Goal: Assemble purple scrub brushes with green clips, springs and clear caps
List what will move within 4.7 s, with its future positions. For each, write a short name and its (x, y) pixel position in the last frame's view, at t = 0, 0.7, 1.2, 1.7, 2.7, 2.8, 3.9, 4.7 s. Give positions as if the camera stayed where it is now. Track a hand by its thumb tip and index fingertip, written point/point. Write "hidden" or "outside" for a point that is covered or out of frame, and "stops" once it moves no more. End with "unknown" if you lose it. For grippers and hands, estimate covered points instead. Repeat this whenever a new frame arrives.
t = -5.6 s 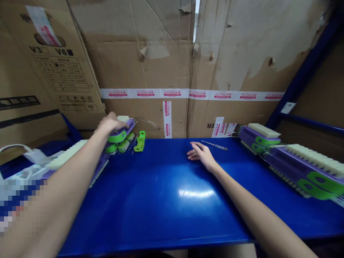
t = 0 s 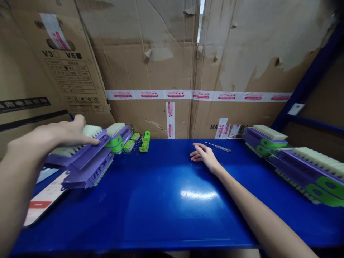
purple scrub brush body with white bristles: (81, 145) (183, 152) (186, 149) (187, 149) (185, 151) (186, 151) (190, 155) (187, 151)
green U-shaped end clip: (144, 146) (144, 146) (144, 146) (144, 146) hidden hidden (168, 143) hidden
left hand: (101, 139)/(83, 125) (185, 158)/(189, 142) (184, 156)/(180, 138) (176, 146)/(171, 137) (152, 146)/(152, 142) (153, 147)/(153, 143) (164, 148)/(166, 141) unknown
right hand: (195, 145)/(192, 145) (198, 143)/(197, 140) (195, 148)/(196, 140) (198, 145)/(198, 139) (186, 155)/(186, 146) (186, 154)/(187, 146) (190, 157)/(194, 142) (189, 160)/(190, 140)

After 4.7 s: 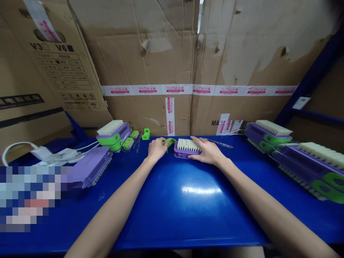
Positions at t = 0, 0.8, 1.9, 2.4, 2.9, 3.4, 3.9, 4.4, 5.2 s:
green U-shaped end clip: hidden (173, 144) (173, 146) (173, 146) (172, 149) (169, 150) (170, 152) (172, 155) (172, 151)
right hand: (189, 157)/(191, 136) (188, 153)/(194, 134) (190, 155)/(194, 134) (190, 156)/(193, 135) (189, 160)/(191, 137) (189, 160)/(191, 138) (189, 163)/(191, 139) (188, 163)/(189, 140) (188, 160)/(192, 136)

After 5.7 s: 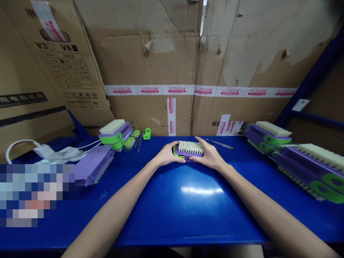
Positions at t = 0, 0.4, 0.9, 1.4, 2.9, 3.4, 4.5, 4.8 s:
green U-shaped end clip: (175, 152) (174, 150) (172, 152) (174, 153) hidden hidden (178, 139) (178, 142)
left hand: (185, 162)/(181, 141) (182, 162)/(180, 140) (180, 164)/(181, 145) (182, 165)/(183, 148) (185, 161)/(183, 140) (180, 153)/(181, 136) (176, 154)/(175, 134) (181, 151)/(175, 134)
right hand: (191, 158)/(195, 136) (190, 158)/(194, 136) (189, 159)/(193, 137) (190, 160)/(192, 138) (190, 160)/(193, 136) (193, 153)/(198, 134) (192, 151)/(199, 133) (198, 142)/(203, 133)

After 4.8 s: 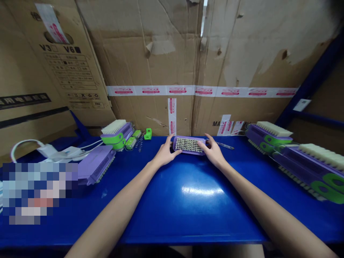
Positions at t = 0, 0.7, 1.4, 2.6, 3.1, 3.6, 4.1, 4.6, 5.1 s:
green U-shaped end clip: (179, 142) (180, 150) (178, 149) (177, 149) (180, 145) (178, 143) hidden hidden hidden
flat green clip plate: (131, 142) (131, 142) (129, 141) hidden (164, 141) (164, 136) (175, 143) (178, 148) (176, 149)
small white roller with wire loop: (130, 146) (130, 146) hidden (159, 139) (164, 143) stops
left hand: (181, 151)/(175, 134) (183, 148)/(179, 138) (145, 139)/(143, 139) (154, 141)/(155, 141) (164, 143)/(161, 142) (162, 137)/(161, 139) (173, 144)/(171, 145) (177, 151)/(174, 151) (172, 145)/(170, 146)
right hand: (198, 142)/(203, 133) (195, 150)/(204, 133) (194, 150)/(202, 133) (193, 150)/(204, 134) (193, 149)/(205, 134) (195, 152)/(201, 134) (196, 145)/(201, 135) (196, 149)/(194, 138) (193, 149)/(194, 139)

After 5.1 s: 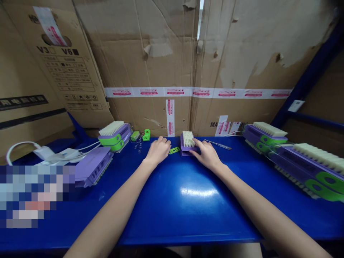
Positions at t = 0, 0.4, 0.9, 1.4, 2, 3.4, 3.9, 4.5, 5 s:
purple scrub brush body with white bristles: (188, 143) (188, 143) (189, 143) (189, 143) (189, 143) (189, 143) (193, 140) (194, 137) (193, 140)
metal coil spring: (137, 145) (137, 145) (137, 145) hidden hidden (135, 128) (163, 138) (185, 135) (204, 133)
left hand: (170, 146)/(168, 147) (162, 145)/(160, 141) (163, 146)/(161, 142) (149, 138)/(145, 139) (138, 143)/(135, 141) (142, 134)/(138, 136) (163, 139)/(163, 134) (188, 153)/(189, 149) (177, 152)/(176, 150)
right hand: (191, 150)/(192, 140) (191, 150)/(192, 140) (190, 150)/(193, 140) (190, 149)/(194, 140) (190, 150)/(194, 140) (190, 149)/(194, 140) (195, 146)/(198, 137) (188, 150)/(186, 141) (201, 141)/(201, 146)

